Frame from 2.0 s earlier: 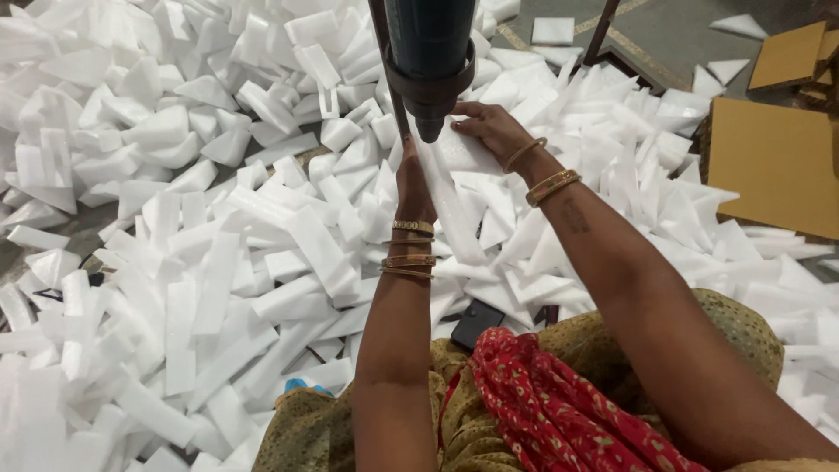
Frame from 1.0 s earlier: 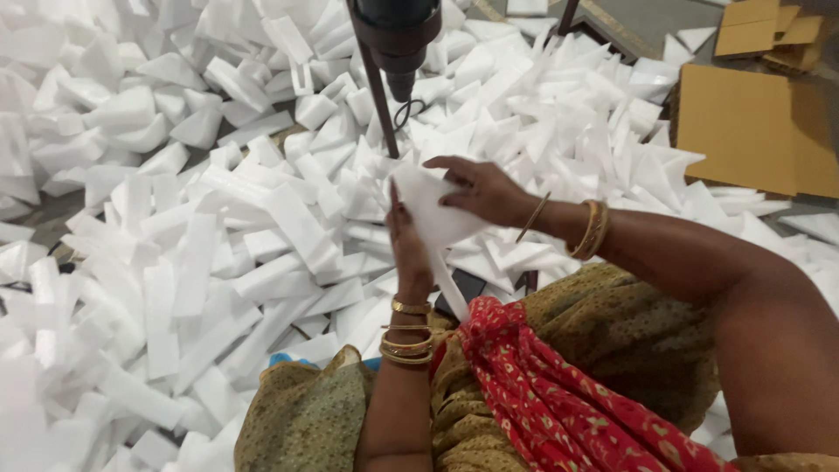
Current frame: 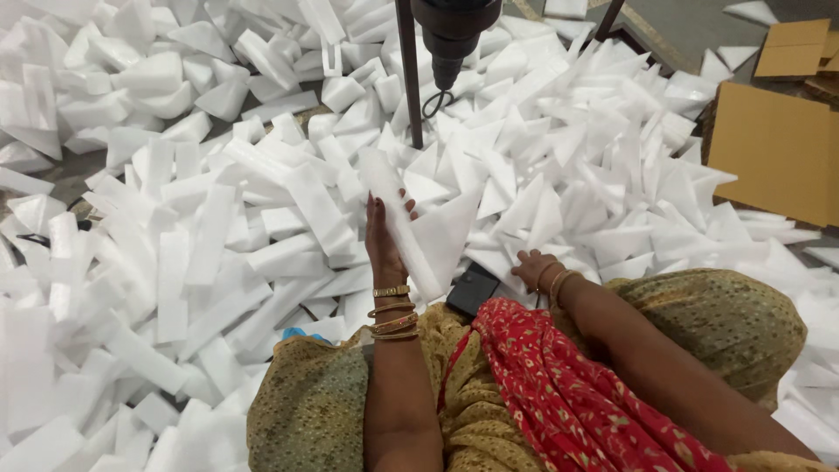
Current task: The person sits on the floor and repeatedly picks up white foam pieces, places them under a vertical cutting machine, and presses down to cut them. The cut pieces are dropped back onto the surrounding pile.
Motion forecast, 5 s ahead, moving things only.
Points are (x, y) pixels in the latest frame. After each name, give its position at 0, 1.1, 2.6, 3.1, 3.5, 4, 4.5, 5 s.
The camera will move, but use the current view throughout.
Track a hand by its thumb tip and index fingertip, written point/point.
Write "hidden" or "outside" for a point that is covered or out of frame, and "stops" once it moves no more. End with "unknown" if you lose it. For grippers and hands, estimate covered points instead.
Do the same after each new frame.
white foam strip: (400, 223) (414, 227) (432, 224) (435, 228) (447, 230) (464, 211) (446, 155) (469, 214)
white foam triangle: (443, 236) (455, 245) (463, 248) (467, 249) (482, 251) (506, 231) (485, 170) (509, 229)
white foam triangle: hidden (490, 168) (462, 194) (462, 197) (473, 198) (488, 178) (471, 113) (483, 175)
left hand: (379, 201)/(377, 185) (400, 200)/(397, 186) (421, 193)/(404, 167) (427, 195)/(414, 169) (446, 201)/(420, 169) (452, 178)/(436, 154) (421, 102)/(426, 81) (449, 183)/(439, 149)
right hand: (527, 287)/(513, 273) (519, 150)/(513, 139) (471, 186)/(457, 161) (467, 188)/(452, 161) (475, 185)/(456, 160) (493, 161)/(474, 141) (470, 91)/(457, 77) (488, 160)/(467, 134)

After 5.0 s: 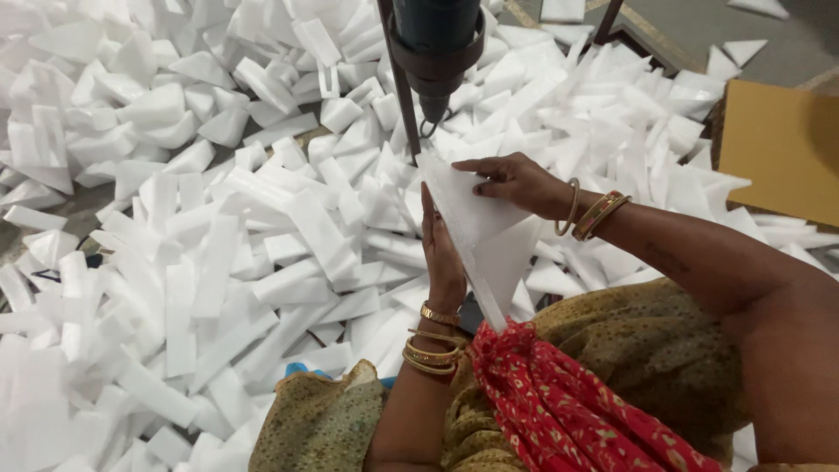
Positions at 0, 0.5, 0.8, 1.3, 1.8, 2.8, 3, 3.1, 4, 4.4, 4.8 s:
white foam strip: (461, 246) (459, 251) (467, 259) (487, 244) (501, 184) (503, 214) (502, 211) (500, 207) (477, 188) (491, 214) (492, 215)
white foam triangle: (502, 260) (500, 267) (476, 274) (438, 285) (467, 226) (484, 245) (482, 242) (482, 239) (457, 223) (470, 247) (469, 248)
white foam triangle: (473, 207) (484, 216) (433, 233) (442, 219) (473, 170) (478, 210) (477, 208) (476, 204) (453, 182) (463, 211) (463, 209)
left hand: (440, 217)/(428, 183) (450, 220)/(429, 189) (430, 231)/(465, 204) (446, 234)/(481, 213) (460, 229)/(421, 189) (477, 240)/(446, 188) (474, 236)/(444, 186) (472, 233)/(442, 183) (443, 205)/(418, 162) (460, 236)/(430, 184) (432, 230)/(422, 189)
right hand: (477, 192)/(455, 167) (479, 198)/(456, 175) (497, 161)/(479, 146) (511, 178)/(499, 170) (513, 145)/(507, 123) (473, 176)/(464, 179) (471, 174)/(458, 171) (471, 169)/(457, 169) (448, 151)/(432, 145) (454, 179)/(433, 167) (452, 190)/(430, 156)

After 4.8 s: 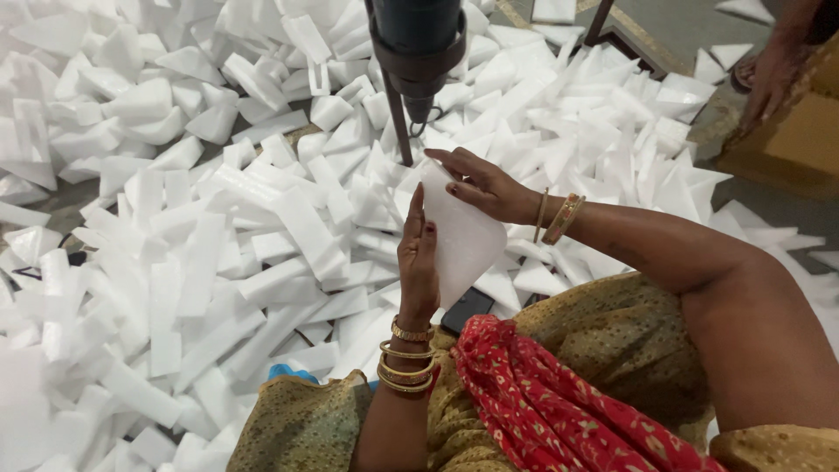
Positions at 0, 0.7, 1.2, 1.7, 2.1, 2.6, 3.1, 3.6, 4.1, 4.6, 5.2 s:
white foam strip: (486, 214) (439, 230) (481, 222) (486, 210) (489, 212) (490, 211) (484, 196) (434, 150) (486, 218) (499, 224) (503, 224)
white foam triangle: (463, 246) (430, 243) (452, 236) (463, 237) (467, 236) (469, 234) (462, 220) (414, 176) (467, 241) (479, 245) (483, 246)
white foam triangle: (458, 207) (419, 200) (448, 206) (457, 208) (462, 208) (464, 206) (460, 192) (410, 148) (463, 215) (475, 219) (482, 219)
left hand: (427, 228)/(417, 186) (414, 224)/(387, 182) (434, 234)/(404, 188) (451, 233)/(425, 188) (460, 237)/(425, 187) (474, 240)/(434, 185) (460, 221)/(430, 169) (411, 172)/(378, 123) (466, 242)/(435, 190) (476, 250)/(451, 193) (477, 253)/(458, 191)
right hand: (447, 188)/(425, 153) (452, 267)/(427, 229) (456, 172)/(450, 166) (459, 177)/(441, 169) (454, 178)/(437, 159) (450, 172)/(435, 165) (450, 152)/(432, 152) (402, 100)/(393, 106) (441, 177)/(419, 177) (453, 161)/(419, 169) (466, 125)/(424, 144)

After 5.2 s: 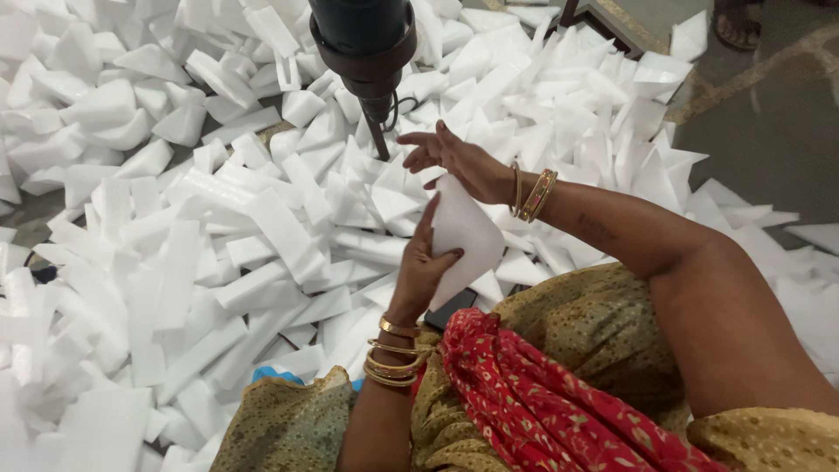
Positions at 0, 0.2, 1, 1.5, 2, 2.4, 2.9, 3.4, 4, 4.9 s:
white foam strip: (485, 223) (476, 224) (427, 203) (389, 183) (398, 201) (403, 211) (546, 203) hidden hidden hidden
white foam triangle: (465, 246) (453, 244) (428, 212) (407, 195) (399, 214) (404, 220) (546, 206) hidden hidden hidden
white foam triangle: (463, 219) (451, 213) (430, 196) (402, 178) (394, 199) (403, 207) (545, 199) hidden hidden hidden
curved white foam strip: (288, 235) (288, 235) (288, 235) (288, 235) (288, 235) (288, 235) (288, 235) (288, 235) (275, 222) (298, 209)
left hand: (460, 255)/(437, 192) (448, 250)/(415, 188) (433, 238)/(393, 187) (381, 229)/(340, 199) (404, 225)/(358, 196) (424, 228)/(375, 200) (369, 256)/(354, 248) (343, 270)/(322, 270) (349, 276)/(326, 266) (266, 220)/(271, 215)
right hand: (440, 124)/(400, 145) (434, 130)/(402, 150) (450, 211)/(419, 160) (420, 169)/(405, 151) (416, 210)/(392, 169) (423, 229)/(395, 181) (530, 193)/(489, 178) (520, 155)/(514, 113) (536, 252)/(519, 206) (486, 201)/(488, 197)

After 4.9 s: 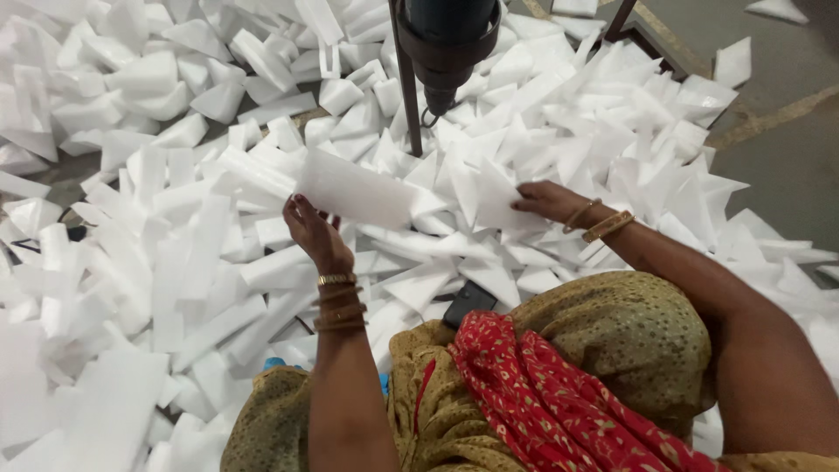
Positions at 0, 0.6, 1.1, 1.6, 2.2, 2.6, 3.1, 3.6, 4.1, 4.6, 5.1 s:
curved white foam strip: (357, 191) (423, 331) (434, 374) (440, 375) (453, 363) (459, 359) (466, 361) (332, 277) hidden hidden hidden
white foam triangle: (498, 201) (451, 234) (461, 243) (458, 244) (467, 247) (471, 248) (483, 229) (489, 246) (488, 253) (493, 319) (518, 239)
left hand: (298, 200)/(301, 197) (395, 231)/(391, 219) (410, 241)/(422, 209) (406, 234)/(398, 201) (410, 233)/(415, 209) (410, 232)/(417, 210) (384, 229)/(411, 193) (296, 198)/(277, 192) (134, 288)/(96, 318) (266, 269)/(248, 272) (276, 253)/(265, 256)
right hand: (513, 204)/(515, 201) (472, 230)/(456, 210) (478, 236)/(454, 211) (483, 240)/(453, 208) (485, 241)/(456, 211) (487, 243)/(457, 214) (499, 219)/(467, 185) (500, 240)/(472, 216) (496, 250)/(468, 228) (513, 319)/(477, 286) (530, 243)/(518, 210)

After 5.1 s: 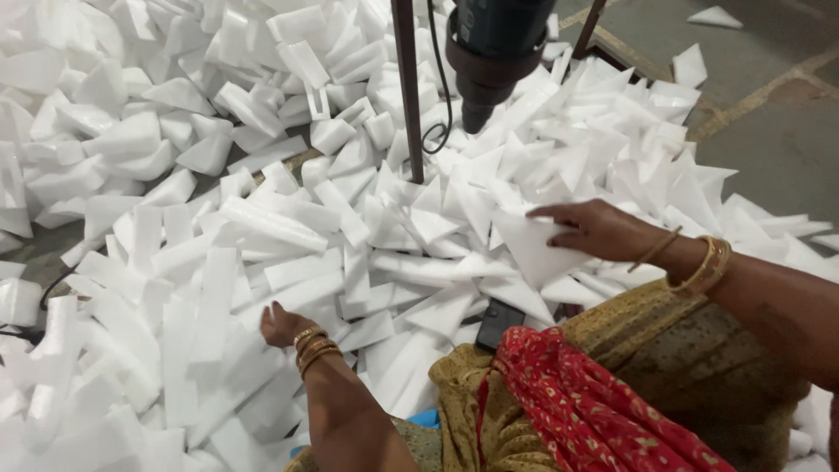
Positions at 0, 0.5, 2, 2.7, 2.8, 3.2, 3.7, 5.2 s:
white foam triangle: (535, 246) (525, 236) (534, 233) (532, 237) (530, 238) (519, 224) (479, 144) (503, 276)
white foam strip: (288, 300) (383, 267) (558, 292) (579, 287) (578, 287) (576, 266) (495, 181) (526, 265)
left hand: (276, 301)/(264, 306) (294, 241)/(278, 218) (464, 227)/(466, 202) (479, 229)/(466, 201) (479, 230)/(465, 201) (462, 220)/(462, 190) (420, 137)/(426, 119) (434, 230)/(432, 214)
right hand: (548, 248)/(529, 218) (551, 227)/(537, 218) (555, 226)/(546, 235) (543, 233)/(514, 198) (543, 230)/(514, 199) (528, 214)/(500, 188) (477, 127)/(457, 113) (540, 261)/(530, 265)

